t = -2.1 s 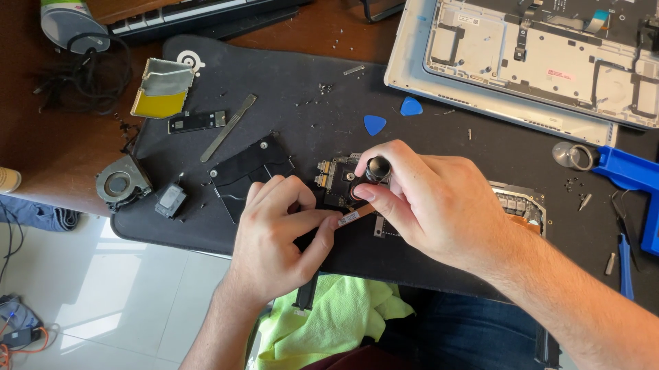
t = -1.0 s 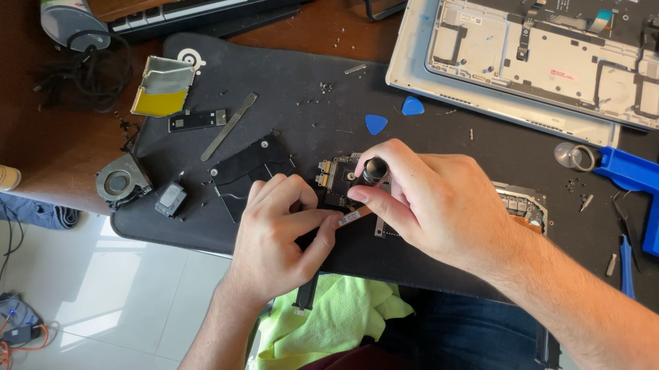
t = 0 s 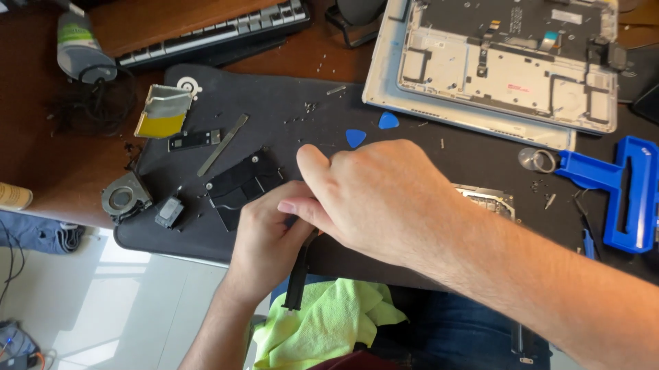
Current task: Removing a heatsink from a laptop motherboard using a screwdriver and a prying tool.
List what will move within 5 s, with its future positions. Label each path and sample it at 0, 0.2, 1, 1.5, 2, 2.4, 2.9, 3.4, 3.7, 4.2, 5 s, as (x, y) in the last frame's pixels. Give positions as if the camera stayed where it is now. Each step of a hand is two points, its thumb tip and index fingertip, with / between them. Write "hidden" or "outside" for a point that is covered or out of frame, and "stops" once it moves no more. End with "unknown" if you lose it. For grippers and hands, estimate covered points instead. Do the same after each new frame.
left hand: (312, 207)/(317, 214) (321, 211)/(309, 213) (319, 202)/(325, 212) (323, 211)/(323, 208) (338, 210)/(329, 199) (340, 217)/(331, 206) (338, 201)/(321, 167) (328, 201)/(333, 188) (322, 203)/(333, 195) (330, 207)/(339, 198) (301, 201)/(331, 188)
right hand: (283, 211)/(333, 186) (296, 210)/(333, 194) (321, 203)/(333, 190) (287, 208)/(332, 183) (338, 190)/(327, 165) (312, 197)/(315, 172) (313, 190)/(304, 162) (307, 187)/(310, 167) (305, 195)/(306, 175) (316, 194)/(314, 170) (342, 196)/(342, 185)

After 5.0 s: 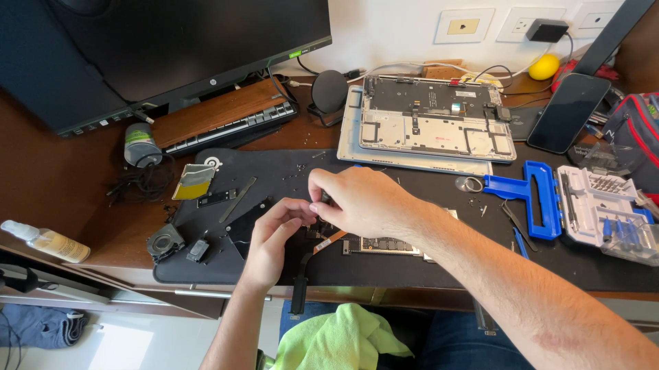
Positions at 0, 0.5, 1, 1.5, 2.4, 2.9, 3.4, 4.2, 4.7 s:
black precision screwdriver: (325, 198) (396, 193) (540, 214) (548, 205) (520, 205) (487, 202) stops
copper heatsink with heat pipe: (335, 237) (335, 237) (335, 237) (335, 237) (335, 237) (335, 237) (427, 235) (432, 238) (381, 221)
left hand: (295, 220)/(315, 210) (309, 220)/(313, 207) (443, 216)/(440, 204) (472, 200)/(472, 203) (468, 197)/(456, 195) (427, 258)/(428, 202) (431, 255)/(436, 210) (432, 264)/(437, 209) (348, 247)/(344, 199)
right hand: (321, 207)/(320, 201) (400, 187)/(397, 181) (543, 219)/(541, 219) (541, 219)/(539, 219) (512, 229)/(515, 219) (489, 241)/(504, 233) (479, 310)/(467, 319) (487, 311)/(475, 320) (490, 317)/(478, 318)

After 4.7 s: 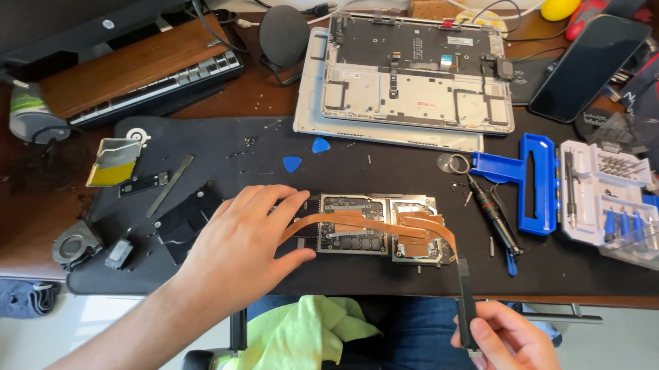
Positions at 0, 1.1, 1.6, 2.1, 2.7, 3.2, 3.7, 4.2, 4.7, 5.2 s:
copper heatsink with heat pipe: (352, 220) outside outside outside (352, 325) (335, 322) (338, 347) (272, 285) (219, 222) (219, 227)
left hand: (310, 255)/(305, 194) outside outside outside (322, 280)/(386, 295) (251, 298)/(364, 284) (347, 367)/(371, 311) (275, 308)/(308, 259) (224, 235)/(236, 197) (229, 235)/(237, 201)
right hand: (473, 320)/(459, 319) (533, 173)/(505, 183) (438, 195)/(420, 208) (450, 200)/(430, 210) (472, 197)/(447, 201) (505, 221)/(475, 220) (508, 257)/(479, 254) (483, 241)/(470, 217) (421, 271)/(418, 187) (415, 268)/(406, 181)

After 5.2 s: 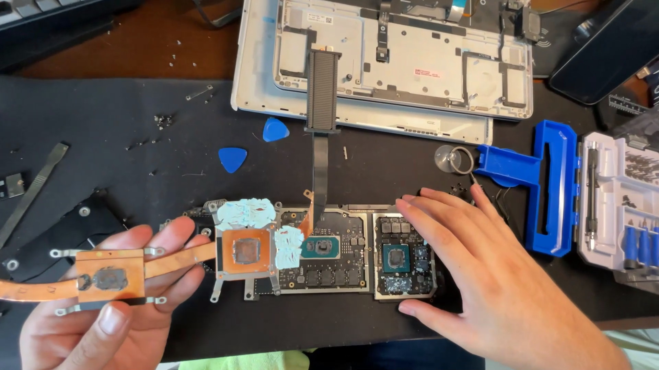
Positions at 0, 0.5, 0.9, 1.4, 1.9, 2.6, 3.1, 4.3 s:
copper heatsink with heat pipe: (113, 276) (100, 282) (91, 276) (97, 272) (104, 272) (108, 272) (114, 271) (122, 272)
left hand: (124, 302)/(142, 229) (106, 308)/(128, 234) (101, 307)/(117, 229) (105, 302)/(124, 225) (113, 297)/(132, 225) (112, 303)/(135, 225) (118, 304)/(140, 224) (127, 304)/(154, 227)
right hand: (403, 312)/(398, 202) (404, 306)/(410, 206) (402, 303)/(432, 232) (403, 310)/(441, 214) (405, 314)/(429, 206) (408, 316)/(424, 208) (408, 315)/(418, 208) (408, 315)/(401, 218)

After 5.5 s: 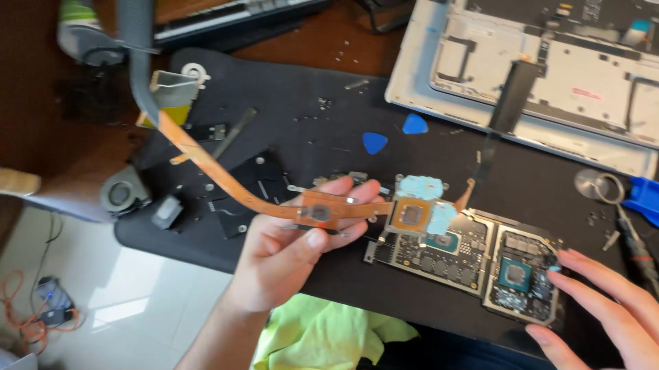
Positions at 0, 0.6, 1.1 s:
left hand: (321, 233)/(343, 182) (321, 234)/(346, 180) (316, 250)/(341, 196)
right hand: (532, 320)/(551, 265) (541, 314)/(564, 273) (536, 343)/(562, 304)

